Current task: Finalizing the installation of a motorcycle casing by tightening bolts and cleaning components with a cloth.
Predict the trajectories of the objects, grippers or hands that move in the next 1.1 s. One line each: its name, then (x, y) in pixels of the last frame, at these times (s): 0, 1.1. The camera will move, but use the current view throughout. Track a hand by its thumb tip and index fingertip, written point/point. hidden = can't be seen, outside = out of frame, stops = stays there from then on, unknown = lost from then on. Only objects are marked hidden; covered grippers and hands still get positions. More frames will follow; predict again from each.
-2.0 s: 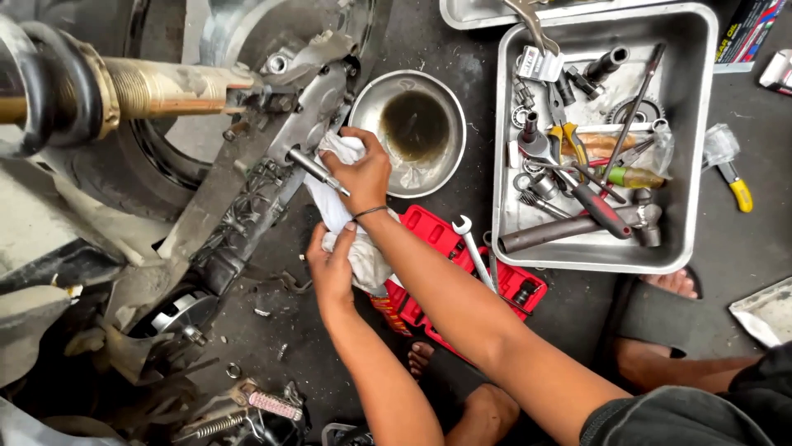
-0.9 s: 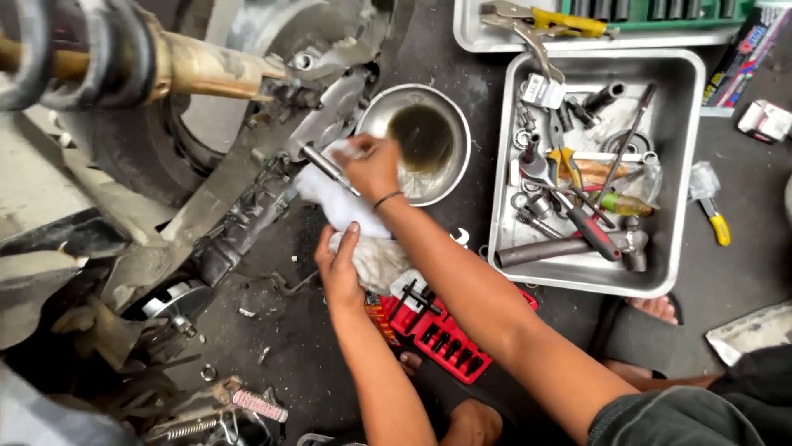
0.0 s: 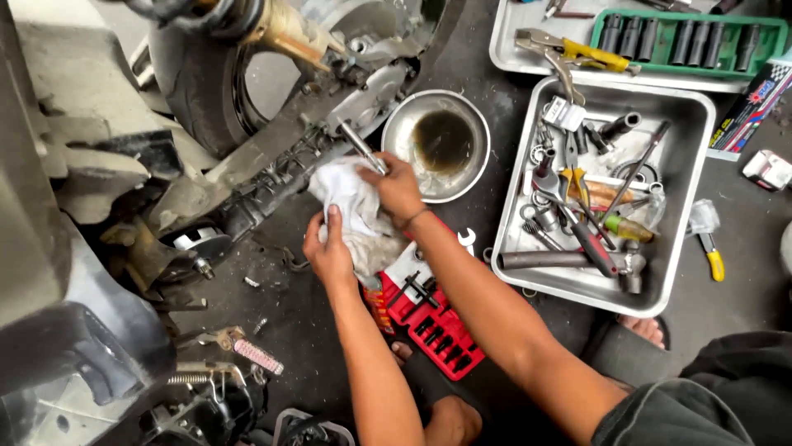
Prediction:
stained white cloth: (356, 217) (711, 307)
left hand: (334, 208)/(329, 212) (468, 233)/(461, 214)
right hand: (357, 170)/(362, 160) (699, 303)/(619, 251)

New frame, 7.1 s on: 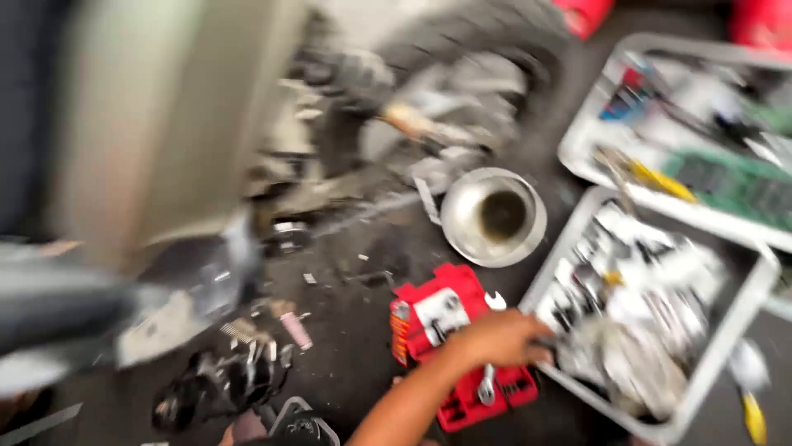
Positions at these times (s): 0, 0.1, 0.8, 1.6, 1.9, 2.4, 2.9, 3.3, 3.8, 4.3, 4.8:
stained white cloth: (629, 359) (629, 359) (645, 345) (652, 360) (649, 382) (615, 392) (599, 343) (585, 335) stops
dark T-handle socket wrench: hidden hidden (703, 283) (703, 283) (691, 296) (696, 327) (706, 381) (424, 261) (421, 236) (428, 237) (421, 233)
left hand: (546, 361)/(554, 339) (565, 356)/(562, 350) (601, 386)/(594, 368) (613, 372)/(613, 347) (620, 397)/(641, 386) (586, 398)/(575, 384) (547, 369)/(539, 364) (405, 238)/(425, 243) (415, 222)/(422, 222) (432, 269)/(445, 273) (439, 288)/(444, 261)

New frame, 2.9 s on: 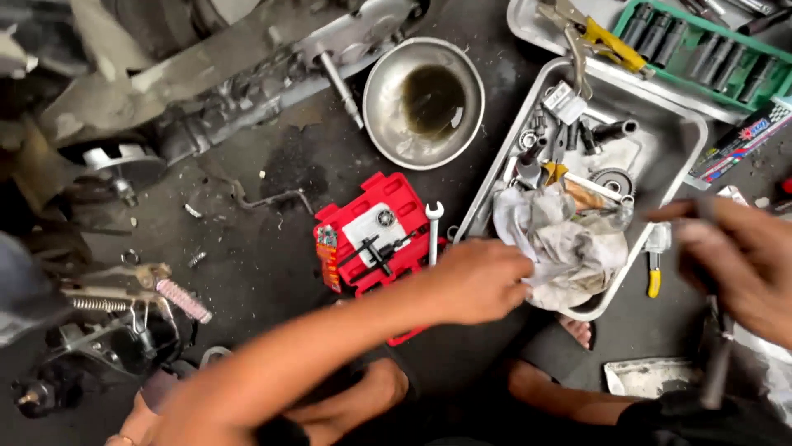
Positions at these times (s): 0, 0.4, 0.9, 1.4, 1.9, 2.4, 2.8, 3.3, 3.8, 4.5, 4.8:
stained white cloth: (564, 245) (549, 236) stops
dark T-handle socket wrench: (715, 297) (372, 184) (356, 141) (366, 143) (357, 138) (366, 155) (364, 150) (365, 156) (361, 151) (364, 144) (362, 142)
silver combination spanner: (598, 190) (598, 190) (598, 190) (598, 190) (598, 190) (598, 190) (577, 182) (640, 200) (432, 273) (422, 256) (443, 276)
left hand: (524, 290)/(512, 283) (336, 149)/(364, 153) (345, 122)/(354, 120) (377, 187)/(393, 189) (390, 212)/(389, 172) (396, 206)/(400, 189) (397, 210)/(401, 194) (396, 204)/(397, 196) (393, 201)/(395, 197) (396, 194)/(397, 193) (395, 193)/(396, 194)
right hand: (685, 225)/(647, 217) (379, 218)/(371, 197) (361, 165)/(345, 161) (379, 172)/(378, 159) (373, 167)/(376, 156) (585, 197)/(584, 219) (598, 190)/(597, 181) (633, 208)/(643, 195) (399, 273)/(397, 269) (403, 253)/(396, 250) (411, 262)/(404, 258)

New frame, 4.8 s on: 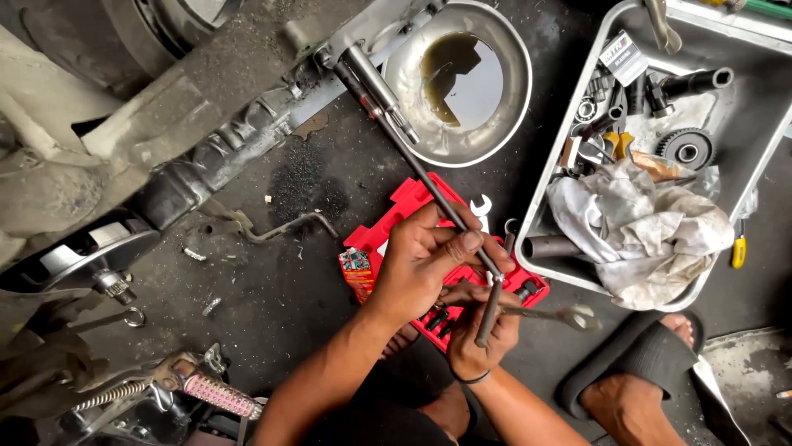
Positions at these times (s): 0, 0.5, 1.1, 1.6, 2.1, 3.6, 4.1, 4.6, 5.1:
silver combination spanner: (532, 313) (527, 305) (527, 298) (519, 298) (501, 286) (505, 293) (500, 291) (541, 325) (571, 326)
left hand: (478, 236)/(475, 233) (476, 233)/(471, 230) (478, 232)/(475, 228) (471, 230)/(471, 221) (475, 230)/(477, 223) (480, 226)/(481, 216) (470, 232)/(473, 225) (468, 232)/(467, 232) (467, 229)/(465, 231)
right hand: (487, 300)/(477, 296) (478, 294)/(439, 294) (498, 312)/(470, 295) (495, 301)/(463, 293) (481, 294)/(458, 279) (482, 281)/(468, 283) (482, 295)/(446, 298) (511, 318)/(485, 308) (438, 299)/(428, 324)

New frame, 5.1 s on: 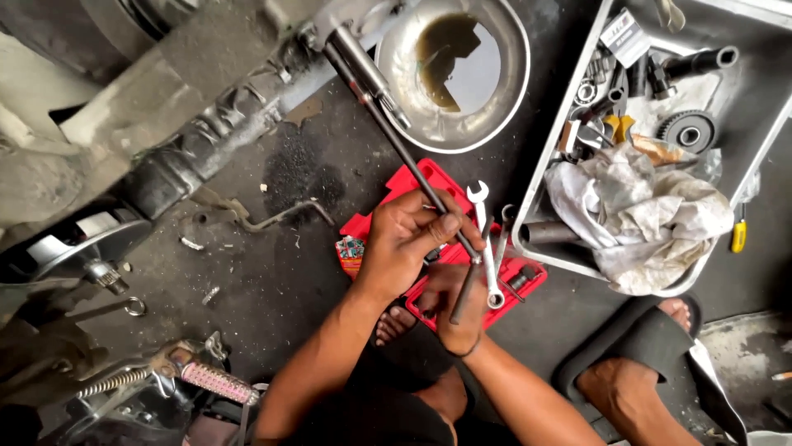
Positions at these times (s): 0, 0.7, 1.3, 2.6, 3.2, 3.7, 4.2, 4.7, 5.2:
dark T-handle socket wrench: (407, 160) (405, 185) (748, 96) (639, 152) stops
silver combination spanner: (562, 310) (604, 310) (725, 116) (621, 117) stops
left hand: (461, 217)/(459, 219) (463, 254)/(464, 256) (319, 83)/(307, 75) (325, 71)/(288, 58) (316, 64)/(293, 56) (316, 68)/(305, 63) (313, 74)/(311, 67) (319, 59)/(299, 55) (317, 53)/(304, 59)
right hand: (434, 286)/(424, 311) (564, 275)/(521, 298) (703, 158)/(729, 158) (336, 59)/(371, 95) (331, 52)/(376, 93) (335, 53)/(388, 94) (336, 49)/(386, 94) (344, 44)/(381, 87) (342, 39)/(375, 87)

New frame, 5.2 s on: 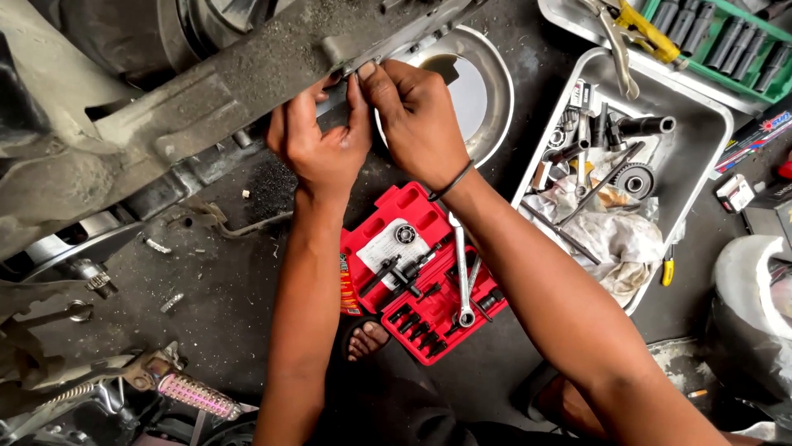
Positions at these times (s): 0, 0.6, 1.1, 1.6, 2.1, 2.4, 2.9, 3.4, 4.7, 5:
left hand: (344, 75)/(330, 78) (347, 78)/(333, 85) (346, 79)/(332, 81) (344, 77)/(329, 96) (346, 74)/(328, 104) (346, 74)/(328, 105) (350, 80)/(335, 88) (347, 79)/(323, 83) unknown
right hand: (366, 65)/(389, 110) (367, 68)/(388, 112) (371, 76)/(374, 89) (369, 80)/(374, 78) (369, 77)/(368, 84) (368, 78)/(367, 88) (376, 76)/(368, 80) (374, 72)/(371, 80) (432, 62)/(442, 39) unknown

